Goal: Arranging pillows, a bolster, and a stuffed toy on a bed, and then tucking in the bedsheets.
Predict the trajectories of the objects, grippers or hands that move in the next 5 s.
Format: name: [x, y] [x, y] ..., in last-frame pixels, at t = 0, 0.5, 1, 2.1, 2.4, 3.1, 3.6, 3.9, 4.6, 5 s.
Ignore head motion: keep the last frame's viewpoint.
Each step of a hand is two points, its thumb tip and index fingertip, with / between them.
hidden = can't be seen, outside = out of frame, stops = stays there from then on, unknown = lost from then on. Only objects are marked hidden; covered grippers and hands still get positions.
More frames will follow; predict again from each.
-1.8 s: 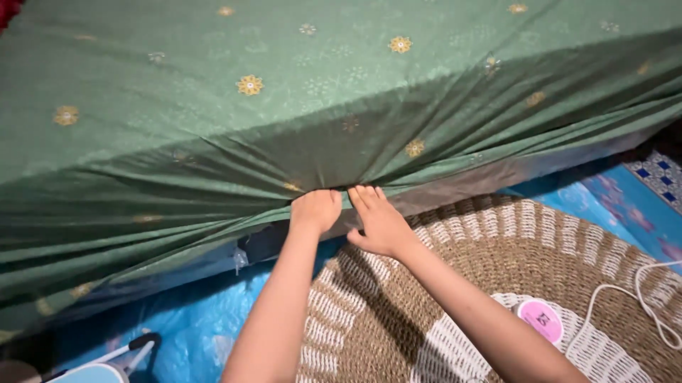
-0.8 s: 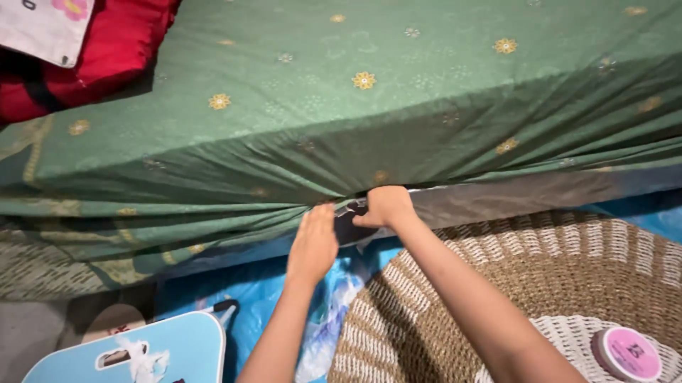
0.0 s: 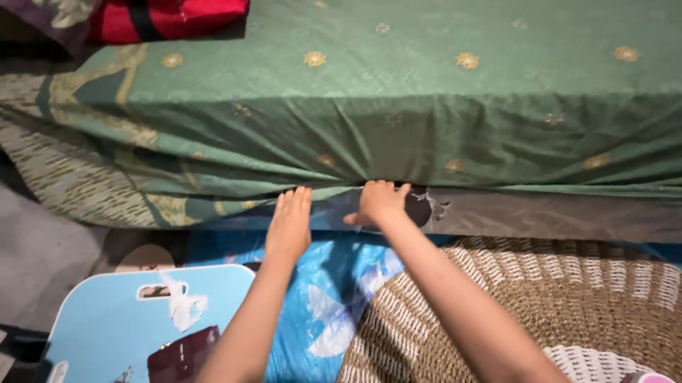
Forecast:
green floral bedsheet: [373, 96] [354, 96] [330, 98] [296, 96] [287, 95] [278, 103] [274, 100] [281, 102] [392, 101] [489, 79]
left hand: [302, 221]/[308, 187] [303, 202]/[309, 185] [278, 187]/[277, 187] [201, 186]/[190, 178] [164, 208]/[152, 176] [136, 213]/[121, 181] [131, 188]/[132, 182] [118, 204]/[102, 179] [209, 218]/[201, 213] [525, 211]/[521, 207]
right hand: [348, 224]/[376, 184] [325, 217]/[335, 186] [315, 224]/[328, 193] [221, 211]/[211, 174] [224, 219]/[213, 173] [198, 218]/[197, 174] [197, 219]/[196, 171] [203, 222]/[197, 173] [216, 220]/[196, 188] [584, 208]/[588, 179]

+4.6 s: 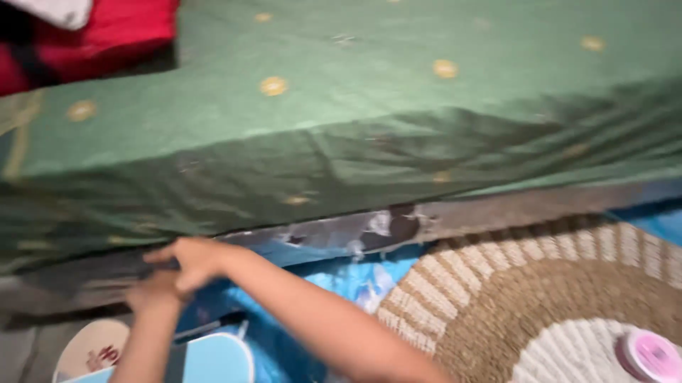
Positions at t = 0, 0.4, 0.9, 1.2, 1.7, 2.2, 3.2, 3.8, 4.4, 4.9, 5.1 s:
green floral bedsheet: [357, 112] [468, 81] [545, 80] [566, 83] [570, 94] [565, 81] [635, 52] [648, 47] [677, 36] [669, 24] [672, 13]
left hand: [168, 279]/[157, 274] [531, 217]/[526, 213] [583, 194]/[588, 165] [586, 196]/[595, 161] [612, 195]/[590, 165] [619, 194]/[597, 171] outside outside outside outside outside
right hand: [181, 294]/[146, 259] [579, 199]/[578, 169] [617, 186]/[631, 155] [626, 173]/[628, 155] [662, 170]/[658, 160] [651, 157]/[646, 155] outside outside outside outside outside

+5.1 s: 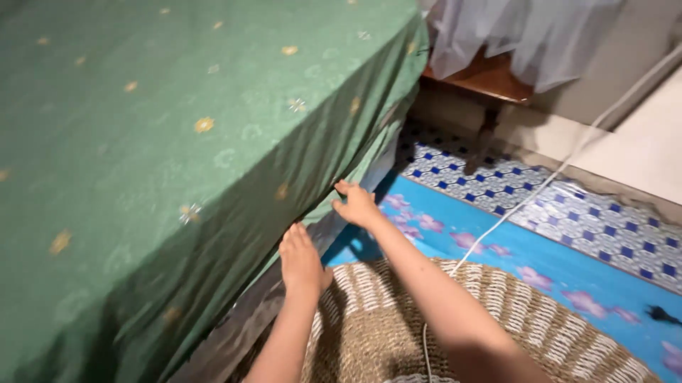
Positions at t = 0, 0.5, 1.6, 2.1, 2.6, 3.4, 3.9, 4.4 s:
green floral bedsheet: [170, 154] [236, 108] [211, 120] [216, 138] [226, 148] [246, 147] [250, 145] [242, 160]
left hand: [329, 270]/[299, 225] [332, 234]/[320, 210] [348, 214]/[339, 188] [362, 193]/[343, 196] [376, 189]/[366, 159] [377, 184]/[366, 160] [381, 179]/[364, 158] [372, 177]/[358, 168]
right hand: [334, 205]/[340, 185] [357, 184]/[360, 178] [377, 175]/[375, 163] [375, 175]/[375, 154] [385, 142]/[384, 141] [416, 106]/[414, 107] [397, 88]/[393, 87] [406, 91]/[402, 92]

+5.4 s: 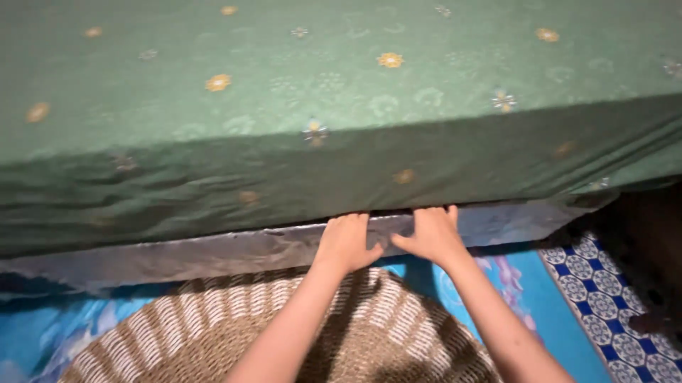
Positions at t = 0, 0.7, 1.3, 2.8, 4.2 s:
green floral bedsheet: [330, 117] outside outside outside outside
left hand: [377, 247]/[361, 221] [103, 157]/[56, 75] outside outside outside
right hand: [396, 239]/[406, 195] [106, 157]/[79, 75] outside outside outside

